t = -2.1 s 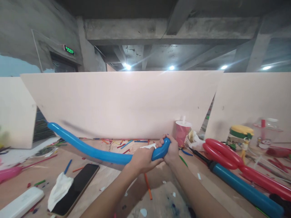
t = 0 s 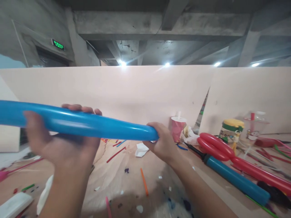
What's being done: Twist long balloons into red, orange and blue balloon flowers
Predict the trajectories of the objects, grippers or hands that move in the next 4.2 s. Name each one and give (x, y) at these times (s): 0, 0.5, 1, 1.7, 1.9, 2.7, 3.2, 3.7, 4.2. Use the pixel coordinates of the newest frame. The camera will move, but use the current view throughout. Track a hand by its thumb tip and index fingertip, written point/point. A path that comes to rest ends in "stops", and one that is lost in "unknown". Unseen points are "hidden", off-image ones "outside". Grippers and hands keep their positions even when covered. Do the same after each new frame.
long blue balloon: (77, 124) (92, 133) (84, 123) (154, 59) (231, 96) (212, 81) (209, 80) (221, 91) (206, 82)
left hand: (35, 111)/(68, 109) (78, 113)/(79, 125) (75, 112)/(85, 115) (123, 133)/(130, 108) (156, 158)/(153, 135) (150, 151)/(151, 142) (146, 151)/(149, 147) (150, 150)/(151, 139) (149, 150)/(148, 137)
right hand: (146, 138)/(147, 127) (144, 144)/(144, 140) (143, 142)/(141, 133) (156, 127)/(160, 129) (188, 115)/(184, 120) (170, 126)/(170, 137) (167, 131)/(167, 143) (163, 127)/(160, 132) (165, 123)/(166, 121)

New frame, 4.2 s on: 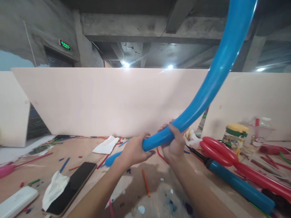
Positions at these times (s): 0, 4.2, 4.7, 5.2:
long blue balloon: (211, 87) (93, 150) (85, 152) (85, 94)
left hand: (152, 151)/(151, 138) (140, 146)/(143, 141) (137, 144)/(140, 141) (143, 132)/(137, 132)
right hand: (169, 125)/(170, 124) (170, 127)/(169, 130) (158, 129)/(154, 132) (154, 133)/(154, 129)

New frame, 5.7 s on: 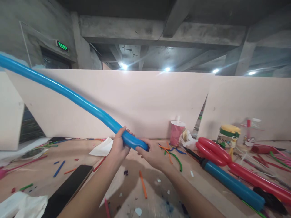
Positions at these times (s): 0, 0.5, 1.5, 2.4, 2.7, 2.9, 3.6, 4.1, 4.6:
long blue balloon: (80, 101) (76, 96) (81, 91) (78, 107) (74, 110) (74, 110) (74, 112) (76, 112) (74, 119)
left hand: (128, 127)/(126, 130) (131, 131)/(128, 134) (133, 135)/(125, 143) (131, 130)/(129, 134) (130, 130)/(127, 133) (129, 130)/(126, 133) (127, 129)/(126, 134) (128, 129)/(127, 133) (123, 128)/(122, 130)
right hand: (138, 148)/(135, 141) (139, 149)/(135, 150) (135, 154)/(132, 157) (136, 151)/(134, 153) (135, 150)/(133, 150) (134, 151)/(133, 148) (132, 153)/(133, 144) (133, 151)/(135, 143) (143, 138)/(143, 142)

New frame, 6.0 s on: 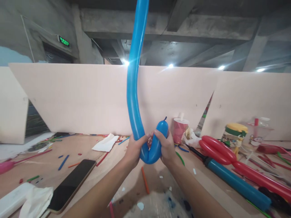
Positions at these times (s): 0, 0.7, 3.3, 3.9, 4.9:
long blue balloon: (132, 91) (108, 94) (130, 90) (139, 90) (156, 89)
left hand: (150, 134)/(147, 136) (135, 124)/(136, 130) (136, 122)/(140, 125) (137, 126)/(147, 128) (154, 143)/(157, 140)
right hand: (155, 130)/(156, 132) (160, 128)/(161, 129) (160, 128)/(159, 129) (147, 136)/(147, 130) (149, 159)/(150, 138)

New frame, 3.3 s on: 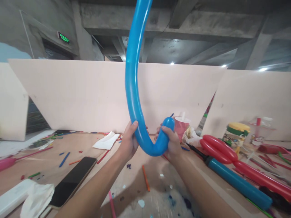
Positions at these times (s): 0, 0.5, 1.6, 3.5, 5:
long blue balloon: (132, 88) (141, 87) (158, 87) (166, 103) (154, 116)
left hand: (138, 120)/(142, 123) (139, 124)/(149, 126) (156, 141)/(159, 138) (150, 150)/(169, 155) (154, 147)/(170, 163)
right hand: (162, 126)/(160, 128) (149, 135)/(149, 129) (150, 158)/(152, 136) (165, 142)/(156, 134) (162, 124)/(150, 133)

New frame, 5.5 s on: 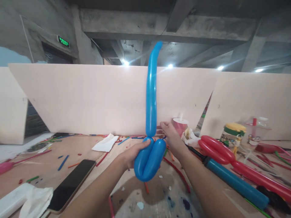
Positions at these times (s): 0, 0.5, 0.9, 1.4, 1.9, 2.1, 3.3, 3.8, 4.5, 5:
long blue balloon: (151, 115) (153, 108) (176, 113) (167, 119) (164, 120) (155, 112) (161, 107) (164, 110) (160, 109) (168, 119)
left hand: (149, 139)/(161, 150) (145, 135)/(153, 142) (157, 147)/(155, 143) (154, 145)/(168, 159) (152, 145)/(170, 158) (157, 147)/(161, 146) (151, 144)/(171, 156) (156, 148)/(163, 148) (163, 170)/(165, 145) (162, 169)/(154, 125)
right hand: (161, 122)/(160, 124) (155, 131)/(153, 135) (156, 130)/(159, 131) (159, 141)/(156, 129) (161, 138)/(153, 130) (157, 137)/(152, 130) (163, 124)/(155, 132) (163, 121)/(155, 125) (159, 125)/(158, 125) (174, 121)/(167, 114)

